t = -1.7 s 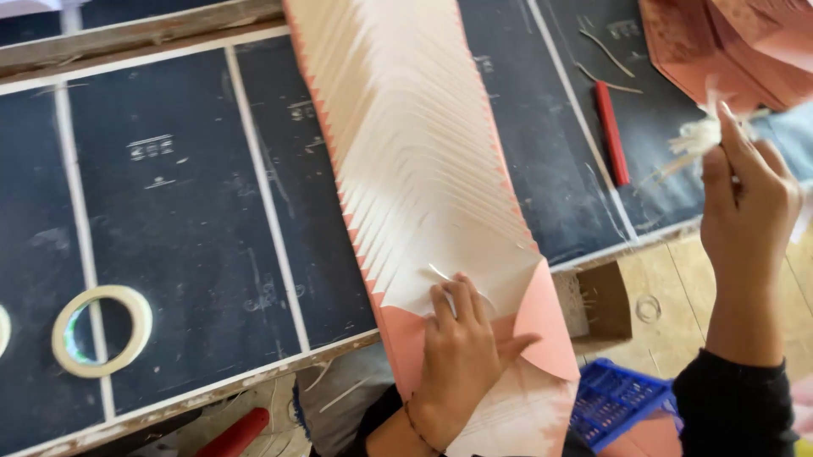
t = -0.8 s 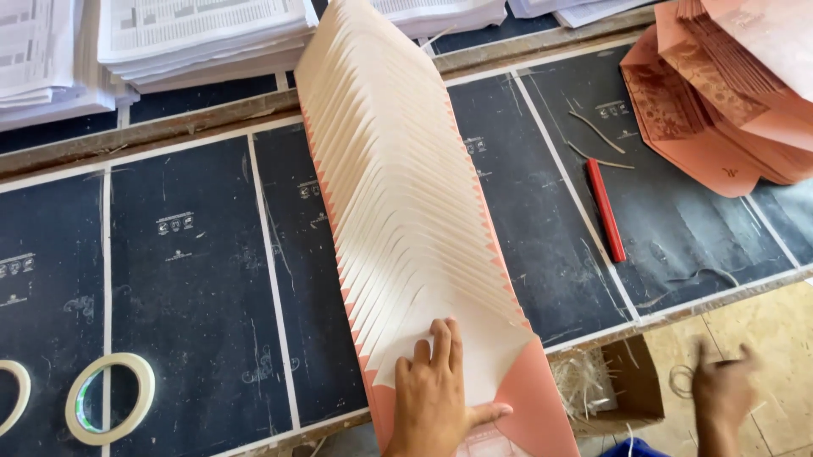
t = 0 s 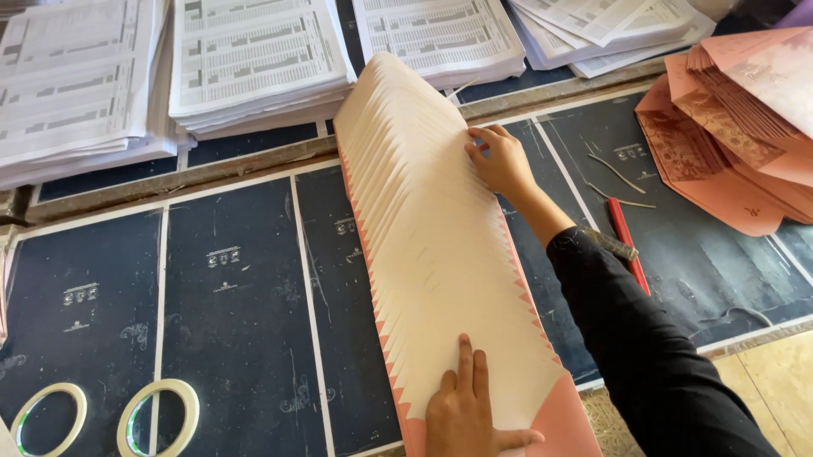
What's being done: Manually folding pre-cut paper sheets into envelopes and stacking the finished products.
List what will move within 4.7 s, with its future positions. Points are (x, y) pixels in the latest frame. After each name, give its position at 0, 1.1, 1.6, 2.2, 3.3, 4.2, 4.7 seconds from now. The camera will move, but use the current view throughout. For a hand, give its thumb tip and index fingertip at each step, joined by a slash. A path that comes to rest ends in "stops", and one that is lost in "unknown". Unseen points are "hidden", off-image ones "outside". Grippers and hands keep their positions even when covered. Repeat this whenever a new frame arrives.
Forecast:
fanned stack of pink envelopes: (447, 273) (489, 279) (584, 309) (558, 325) (541, 328) (542, 316) (546, 321)
left hand: (546, 440)/(474, 352) (514, 407)/(491, 331) (475, 402)/(533, 352) (472, 367)/(485, 387) (480, 440)/(447, 352) (494, 321)/(513, 319) (516, 373)/(511, 351)
right hand: (468, 144)/(470, 131) (533, 196)/(553, 129) (695, 287)/(761, 262) (781, 324)/(808, 299) (552, 331)/(532, 327) (470, 377)/(469, 382) (595, 321)/(560, 309)

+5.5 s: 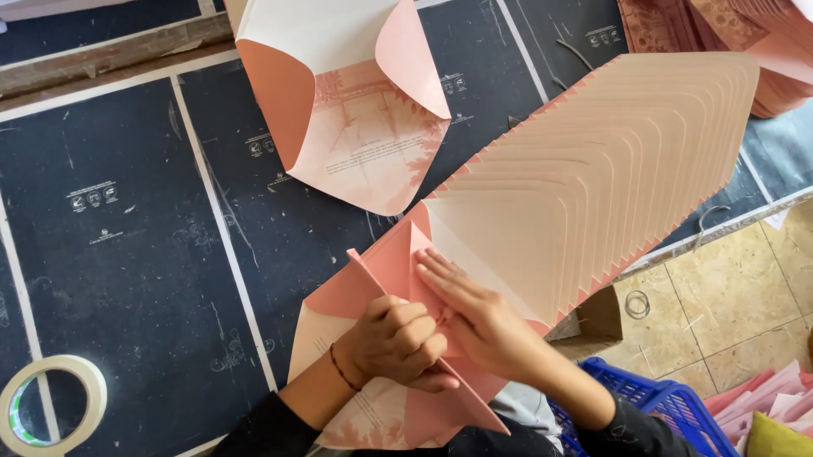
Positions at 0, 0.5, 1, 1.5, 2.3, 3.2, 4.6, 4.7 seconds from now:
fanned stack of pink envelopes: (502, 254) (503, 261) (501, 258) (499, 258) (511, 250) (510, 251) (524, 246) (522, 247)
left hand: (456, 386)/(436, 337) (485, 344)/(467, 306) (478, 360)/(466, 321) (482, 339)/(470, 300) (482, 358)/(477, 308) (473, 376)/(465, 327) (520, 316)/(504, 273) (518, 313)/(501, 273)
right hand: (453, 306)/(417, 267) (528, 243)/(516, 221) (566, 233)/(551, 203) (570, 259)/(530, 229) (445, 293)/(427, 271) (445, 298)/(423, 256) (567, 222)/(547, 200) (599, 212)/(574, 187)

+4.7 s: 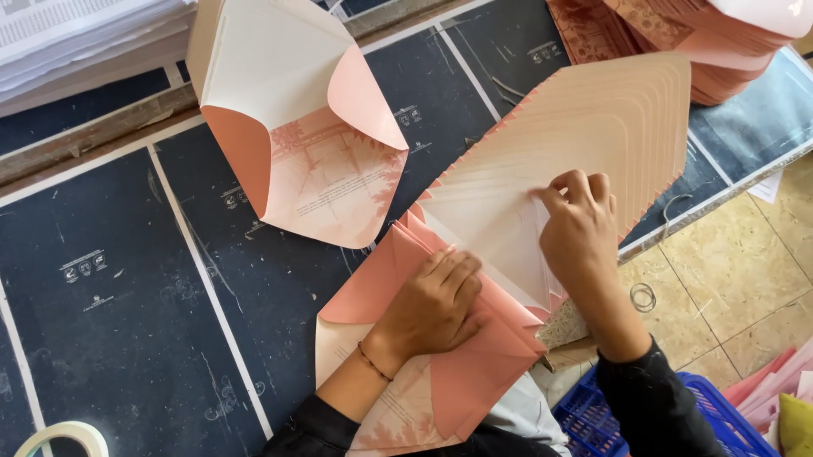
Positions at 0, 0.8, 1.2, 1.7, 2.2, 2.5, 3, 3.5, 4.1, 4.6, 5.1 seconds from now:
fanned stack of pink envelopes: (493, 254) (495, 250) (495, 251) (499, 245) (498, 246) (503, 242) (504, 245) (508, 238) stops
left hand: (491, 318)/(475, 282) (491, 330)/(478, 287) (499, 319)/(487, 276) (500, 338)/(490, 283) (513, 306)/(501, 257) (499, 349)/(478, 290) (529, 310)/(508, 252) (532, 301)/(509, 250) (530, 309)/(513, 251) (532, 297)/(517, 245) (536, 302)/(508, 255)
right hand: (564, 211)/(537, 190) (467, 257)/(447, 251) (548, 200)/(518, 191) (453, 271)/(439, 255) (548, 192)/(521, 185) (470, 256)/(439, 232) (580, 182)/(551, 179) (559, 198)/(521, 189) (497, 217)/(488, 193) (534, 190)/(512, 186) (490, 236)/(477, 214)

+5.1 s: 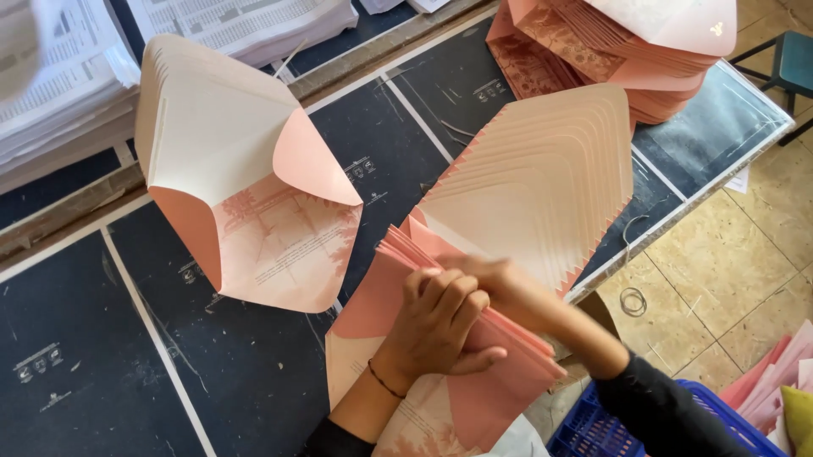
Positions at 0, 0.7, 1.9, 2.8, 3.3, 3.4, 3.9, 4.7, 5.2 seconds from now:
fanned stack of pink envelopes: (476, 279) (480, 274) (479, 271) (483, 270) (484, 264) stops
left hand: (506, 355)/(476, 305) (502, 376)/(475, 316) (511, 352)/(486, 295) (507, 340)/(490, 289) (513, 282)/(503, 254) (514, 279)/(505, 252) (520, 277)/(514, 243) (518, 278)/(509, 244) (512, 310)/(504, 269)
right hand: (464, 276)/(449, 255) (461, 282)/(427, 255) (457, 273)/(426, 254) (477, 253)/(442, 234) (552, 178)/(534, 167) (566, 177)/(550, 169) (567, 203)/(555, 182) (530, 192)/(505, 190) (469, 251)/(442, 234)

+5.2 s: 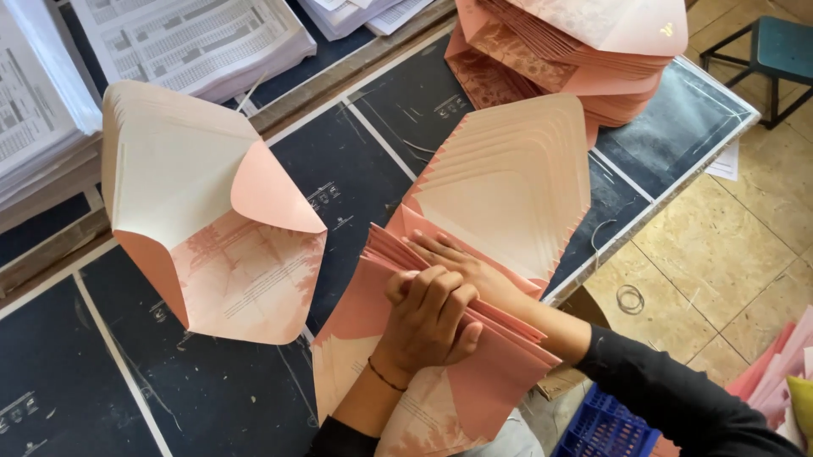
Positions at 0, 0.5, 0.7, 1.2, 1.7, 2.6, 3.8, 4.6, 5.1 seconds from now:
fanned stack of pink envelopes: (455, 286) (460, 285) (461, 281) (461, 277) (465, 273) (460, 275) (455, 274) (460, 262) (462, 265)
left hand: (478, 336)/(472, 292) (502, 296)/(494, 266) (497, 324)/(477, 291) (523, 300)/(493, 261) (507, 325)/(483, 277) (512, 300)/(487, 271) (497, 281)/(497, 256) (512, 263)/(499, 240) (520, 234)/(511, 214)
right hand: (440, 274)/(412, 259) (521, 194)/(495, 193) (472, 242)/(441, 226) (538, 187)/(515, 170) (470, 245)/(437, 228) (488, 220)/(447, 204) (476, 246)/(449, 231) (468, 244)/(449, 221) (569, 148)/(547, 138)

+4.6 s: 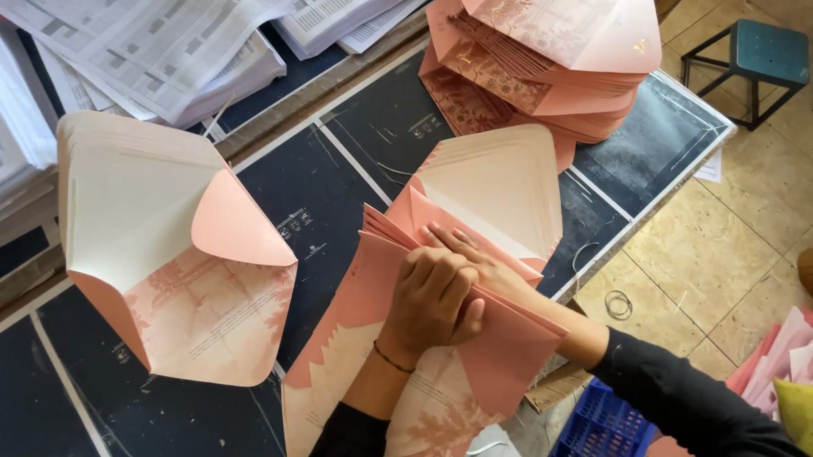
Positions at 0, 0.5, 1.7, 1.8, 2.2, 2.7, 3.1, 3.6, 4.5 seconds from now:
left hand: (483, 308)/(471, 279) (493, 270)/(484, 248) (502, 258)/(494, 231) (502, 258)/(492, 237) (492, 288)/(486, 262) (508, 259)/(495, 234) (504, 293)/(484, 261) (515, 265)/(500, 238) (508, 258)/(500, 241)
right hand: (442, 279)/(421, 255) (542, 176)/(519, 166) (539, 168)/(515, 168) (514, 192)/(490, 190) (465, 247)/(437, 238) (546, 171)/(527, 159) (470, 243)/(445, 228) (541, 179)/(521, 165) (492, 201)/(473, 195)

